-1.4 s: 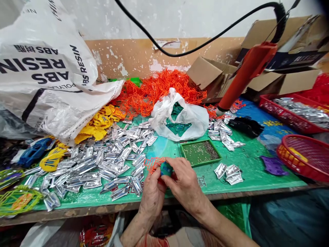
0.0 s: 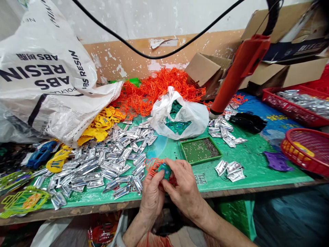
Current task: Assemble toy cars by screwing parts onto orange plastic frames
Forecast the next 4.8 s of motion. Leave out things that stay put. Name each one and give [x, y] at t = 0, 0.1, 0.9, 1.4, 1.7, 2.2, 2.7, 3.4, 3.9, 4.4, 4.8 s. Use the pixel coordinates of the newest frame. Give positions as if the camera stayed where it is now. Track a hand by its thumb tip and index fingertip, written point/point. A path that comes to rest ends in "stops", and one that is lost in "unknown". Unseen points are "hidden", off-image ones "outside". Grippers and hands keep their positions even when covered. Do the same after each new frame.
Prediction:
orange plastic car frame: [159, 169] [162, 171] [166, 172] [169, 175] [173, 175] [176, 174] stops
teal plastic car window piece: [164, 170] [163, 170] [168, 172] [170, 174] [174, 174] [177, 173] stops
orange electric screwdriver: [240, 74] [240, 74] [240, 74] [240, 74] [249, 70] [223, 108] [222, 115] [219, 116] [220, 117] [219, 118] [237, 108]
left hand: [163, 168]/[161, 163] [163, 168]/[162, 163] [167, 172]/[165, 164] [174, 173]/[168, 164] [178, 173]/[174, 164] [181, 172]/[178, 164] [180, 172]/[178, 164] [181, 171]/[179, 163] stops
right hand: [166, 176]/[164, 160] [167, 177]/[168, 159] [171, 180]/[176, 162] [250, 133]/[285, 117] [227, 89]/[234, 73] [196, 131]/[199, 128] [195, 132]/[199, 133] [192, 133]/[198, 132] [193, 133]/[197, 132] [192, 133]/[197, 131] [203, 130]/[209, 124]

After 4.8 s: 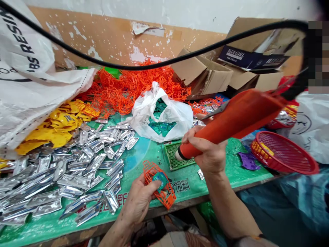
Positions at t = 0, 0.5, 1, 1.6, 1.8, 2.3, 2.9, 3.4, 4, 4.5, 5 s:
orange plastic car frame: [159, 184] [158, 184] [158, 184] [158, 186] [159, 184] [156, 180] [159, 180] [158, 180] [159, 182] [155, 178] [154, 179]
teal plastic car window piece: [160, 181] [160, 181] [160, 180] [160, 182] [162, 182] [159, 180] [162, 181] [161, 180] [162, 181] [157, 177] [155, 176]
orange electric screwdriver: [234, 120] [225, 141] [227, 145] [228, 149] [253, 145] [251, 129] [212, 118] [210, 120] [208, 120] [227, 116] [239, 137]
left hand: [163, 180]/[161, 174] [164, 181]/[162, 175] [164, 182]/[163, 175] [164, 183]/[165, 175] [164, 182]/[163, 175] [161, 180]/[160, 172] [162, 181]/[161, 175] [164, 180]/[161, 174] [163, 181]/[160, 173] [159, 176]/[154, 168] [157, 175]/[157, 167]
right hand: [190, 139]/[197, 132] [178, 163]/[189, 130] unknown

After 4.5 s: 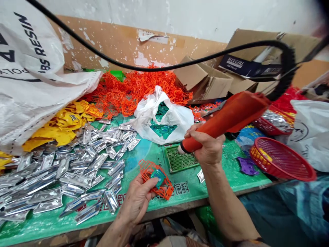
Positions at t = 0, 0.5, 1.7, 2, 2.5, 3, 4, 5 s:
orange electric screwdriver: [226, 120] [234, 139] [230, 147] [232, 154] [222, 124] [210, 126] [234, 122] [217, 162]
right hand: [191, 132]/[196, 131] [192, 160]/[203, 133] [182, 165]/[192, 141] [180, 169]/[189, 142] [188, 134]/[192, 135] [181, 137]/[184, 137] [195, 138]/[200, 131] [177, 175]/[189, 151]

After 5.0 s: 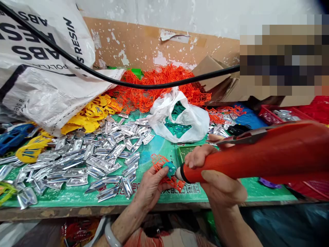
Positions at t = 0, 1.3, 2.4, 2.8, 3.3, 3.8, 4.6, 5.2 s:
orange plastic car frame: [168, 172] [167, 175] [167, 188] [169, 187] [165, 181] [160, 175] [170, 169] [168, 175]
teal plastic car window piece: [170, 169] [168, 172] [168, 184] [170, 185] [166, 188] hidden hidden hidden
orange electric screwdriver: [260, 154] hidden [281, 85] stops
small silver car part: hidden hidden hidden [213, 176] [189, 180] [179, 181] [176, 181] [168, 194]
left hand: [171, 167]/[170, 165] [170, 167]/[171, 165] [167, 181]/[167, 169] [167, 180]/[169, 169] [160, 183]/[162, 170] [158, 184]/[155, 179] [154, 190]/[156, 169] [167, 195]/[175, 190]

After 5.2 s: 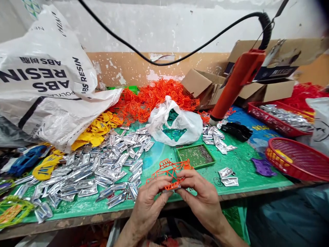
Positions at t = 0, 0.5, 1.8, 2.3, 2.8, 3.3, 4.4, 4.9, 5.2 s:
orange plastic car frame: [169, 172] [171, 175] [169, 172] [169, 170] [165, 171] [171, 189] [170, 182] [170, 180] [171, 179]
orange electric screwdriver: [236, 84] [236, 84] [236, 84] [236, 84] [236, 84] [236, 84] [218, 100] [214, 122] [213, 123]
small silver car part: [170, 189] hidden hidden hidden hidden [175, 189] [170, 178] [169, 175] [170, 175]
left hand: [170, 191]/[176, 186] [166, 195]/[176, 187] [160, 191]/[167, 188] [160, 188]/[165, 187] [160, 185]/[169, 181] [176, 195]/[182, 200] [172, 181]/[174, 176] [172, 177]/[173, 172] [173, 177]/[175, 172]
right hand: [178, 188]/[177, 188] [182, 192]/[180, 192] [180, 188]/[174, 181] [178, 185]/[173, 180] [173, 185]/[170, 186] [172, 192]/[175, 193] [195, 121]/[199, 117] [190, 136]/[195, 134] [190, 137]/[195, 135]

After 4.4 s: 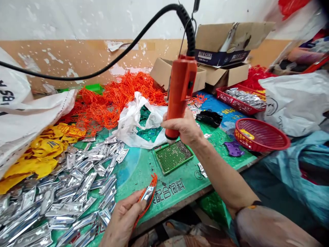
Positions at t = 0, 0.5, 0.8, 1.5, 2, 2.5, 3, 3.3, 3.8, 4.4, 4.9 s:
orange plastic car frame: [148, 198] [148, 195] [148, 194] [149, 191] [150, 195] [149, 198] [148, 199] [148, 201] [145, 207] [142, 197] [147, 197]
orange electric screwdriver: [179, 96] [180, 123] [179, 123] [181, 123] [185, 126] [177, 137] [183, 138] [189, 142] [195, 148] [174, 120] [172, 123]
small silver car part: [148, 193] [146, 190] [148, 189] [149, 187] [149, 189] [149, 190] [149, 191] [148, 191] [146, 192] [134, 189] [141, 190]
left hand: [148, 198]/[153, 187] [149, 193]/[152, 182] [149, 192]/[153, 182] [152, 190]/[155, 180] [154, 193]/[159, 183] [152, 194]/[158, 186] [153, 194]/[157, 186] [153, 195]/[155, 184] [151, 196]/[153, 185] [138, 188]/[137, 189] [145, 186]/[143, 188]
right hand: [162, 123]/[167, 117] [161, 140]/[167, 136] [161, 141]/[167, 138] [163, 140]/[168, 137] [157, 164]/[161, 157] [148, 171]/[155, 165] [148, 173]/[155, 165] [147, 175]/[154, 168] [149, 178]/[156, 163] [159, 133]/[166, 130] [158, 136]/[163, 134]

